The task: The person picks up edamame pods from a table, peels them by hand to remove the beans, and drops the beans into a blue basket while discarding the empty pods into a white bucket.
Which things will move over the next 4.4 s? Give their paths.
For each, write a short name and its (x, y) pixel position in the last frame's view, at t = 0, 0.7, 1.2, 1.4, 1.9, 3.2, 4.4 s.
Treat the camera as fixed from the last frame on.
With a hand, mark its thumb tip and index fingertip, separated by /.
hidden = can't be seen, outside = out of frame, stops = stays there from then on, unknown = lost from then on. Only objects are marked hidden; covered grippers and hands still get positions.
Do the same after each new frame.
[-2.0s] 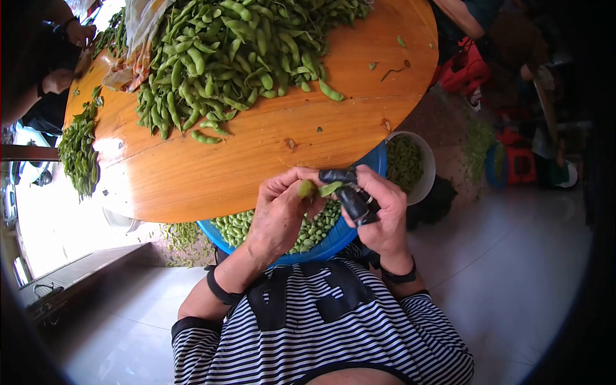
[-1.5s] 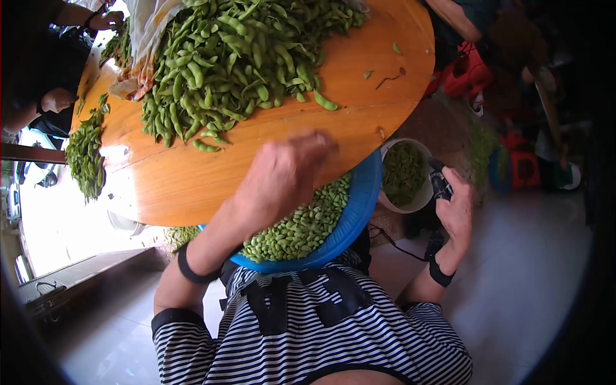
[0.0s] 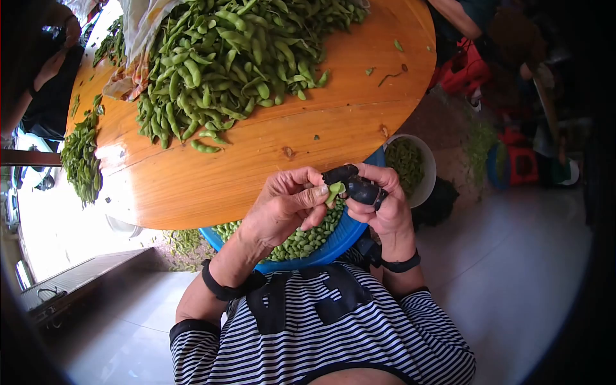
green edamame pod: (334, 192) (323, 182) (324, 184) (394, 173) hidden hidden hidden
left hand: (324, 190)/(324, 188) (323, 176)/(336, 184) (317, 184)/(333, 172) (331, 232)/(347, 220) (258, 101)/(275, 78) (305, 190)/(305, 180) (305, 184)/(301, 179)
right hand: (364, 185)/(346, 175) (343, 204)/(345, 181) (344, 203)/(348, 179) (406, 194)/(406, 173) (418, 181)/(413, 156) (341, 194)/(329, 186) (337, 201)/(331, 180)

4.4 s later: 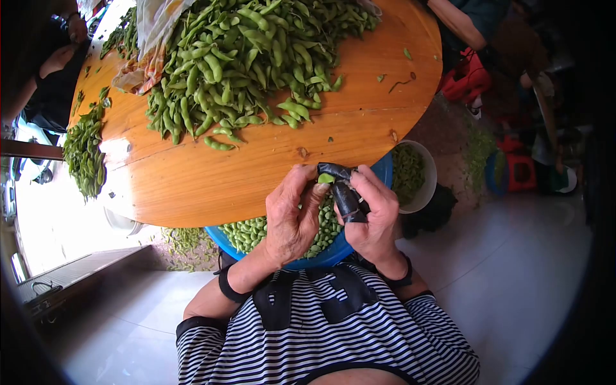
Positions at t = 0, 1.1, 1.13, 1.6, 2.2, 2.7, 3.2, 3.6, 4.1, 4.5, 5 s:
green edamame pod: (325, 179) (339, 174) (339, 174) (341, 186) (327, 185) (318, 182) (354, 179) hidden hidden hidden hidden
green edamame pod: hidden hidden hidden hidden hidden hidden hidden hidden (338, 167) (334, 184) (331, 180)
left hand: (321, 184)/(317, 180) (329, 188)/(326, 192) (329, 188)/(326, 192) (333, 199)/(328, 202) (327, 197)/(316, 205) (317, 181)/(326, 192) (330, 205)/(340, 198) (283, 121)/(297, 110) (327, 179)/(333, 172) (328, 189)/(329, 189) (327, 186)/(321, 195)
right hand: (351, 201)/(347, 180) (363, 204)/(339, 187) (363, 203)/(339, 186) (360, 200)/(344, 193) (347, 210)/(342, 194) (339, 213)/(337, 185) (368, 206)/(367, 190) (437, 190)/(437, 166) (366, 192)/(355, 170) (361, 198)/(351, 181) (355, 203)/(348, 181)

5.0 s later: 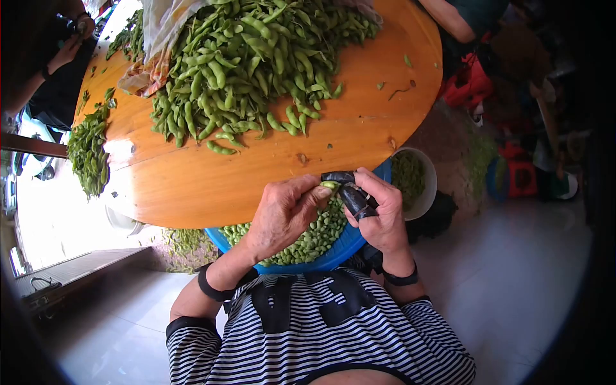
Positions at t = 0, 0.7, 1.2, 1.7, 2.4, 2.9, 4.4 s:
green edamame pod: (329, 186) (323, 185) (426, 173) hidden hidden hidden hidden
green edamame pod: (273, 122) (273, 122) (303, 142) (336, 166) (342, 190) (344, 197) (356, 194)
left hand: (325, 191)/(319, 200) (312, 191)/(334, 178) (275, 151)/(298, 133) (329, 176)/(329, 171) (336, 196)/(334, 198) (328, 189)/(331, 197) (336, 211)/(350, 197)
right hand: (352, 208)/(346, 186) (345, 202)/(342, 183) (449, 202)/(445, 174) (373, 202)/(365, 186) (358, 203)/(350, 194) (365, 203)/(353, 194) (371, 214)/(377, 188)

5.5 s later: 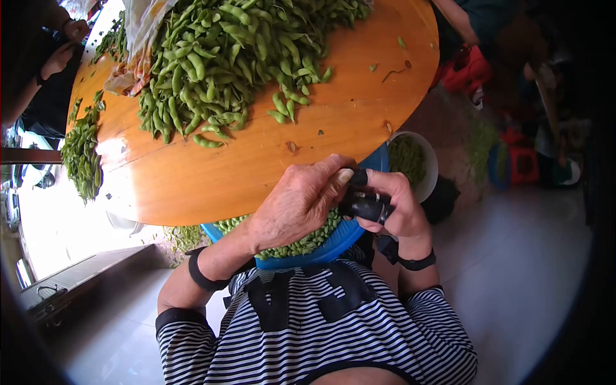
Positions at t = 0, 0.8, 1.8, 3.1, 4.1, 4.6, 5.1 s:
green edamame pod: (291, 110) (291, 110) (291, 110) (335, 178) (337, 189) (331, 195) (325, 192)
left hand: (345, 172)/(350, 174) (320, 175)/(327, 157) (395, 224)/(408, 196) (327, 186)/(320, 185) (328, 190)/(317, 181) (329, 207)/(325, 180) (309, 194)/(320, 176)
right hand: (365, 212)/(349, 198) (392, 200)/(379, 193) (451, 197)/(446, 169) (360, 201)/(339, 197) (361, 203)/(354, 211) (357, 214)/(352, 197) (331, 223)/(333, 196)

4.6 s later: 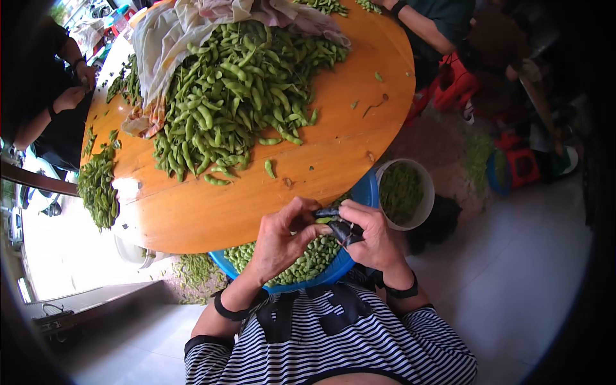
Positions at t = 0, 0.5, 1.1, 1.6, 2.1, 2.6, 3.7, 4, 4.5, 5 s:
green edamame pod: (324, 220) (319, 219) (313, 216) (317, 220) (314, 227) (400, 191) hidden hidden hidden hidden
green edamame pod: (269, 168) (269, 168) (269, 168) (269, 168) (269, 168) (269, 168) (320, 193) (318, 203) (315, 209) (314, 212)
left hand: (322, 230)/(317, 207) (304, 219)/(312, 204) (317, 218)/(322, 202) (317, 221)/(316, 212) (319, 228)/(318, 223) (288, 218)/(302, 208) (316, 202)/(316, 195) (311, 206)/(299, 199) (318, 220)/(308, 206) (297, 218)/(303, 203)
right hand: (346, 233)/(340, 218) (325, 244)/(324, 219) (338, 233)/(338, 220) (336, 246)/(336, 224) (337, 239)/(336, 227) (421, 207)/(419, 184) (333, 216)/(326, 215) (338, 217)/(331, 223) (333, 227)/(330, 224) (332, 233)/(330, 221)

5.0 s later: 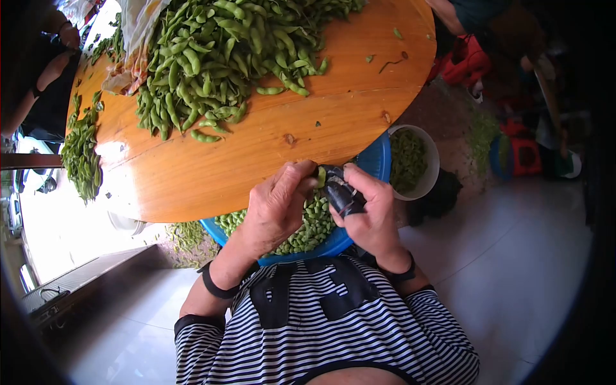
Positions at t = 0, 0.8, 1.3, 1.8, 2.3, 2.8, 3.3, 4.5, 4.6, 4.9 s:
green edamame pod: (321, 177) (317, 185) (321, 193) (319, 193) (358, 182) hidden hidden hidden hidden hidden
green edamame pod: (270, 90) (270, 90) (270, 90) (270, 90) (270, 90) (294, 122) (323, 163) (323, 185) (323, 182) (324, 174)
left hand: (299, 184)/(308, 165) (307, 183)/(320, 178) (313, 210)/(322, 176) (307, 210)/(325, 183) (316, 209)/(338, 190) (257, 97)/(265, 85) (322, 184)/(316, 172) (325, 195)/(322, 189) (324, 191)/(324, 185) (317, 180)/(323, 181)
right hand: (340, 204)/(339, 189) (339, 208)/(338, 192) (343, 210)/(340, 191) (336, 218)/(334, 198) (371, 205)/(373, 188) (425, 174)/(427, 156) (366, 193)/(341, 174) (343, 205)/(336, 187) (342, 203)/(336, 185) (345, 197)/(337, 190)

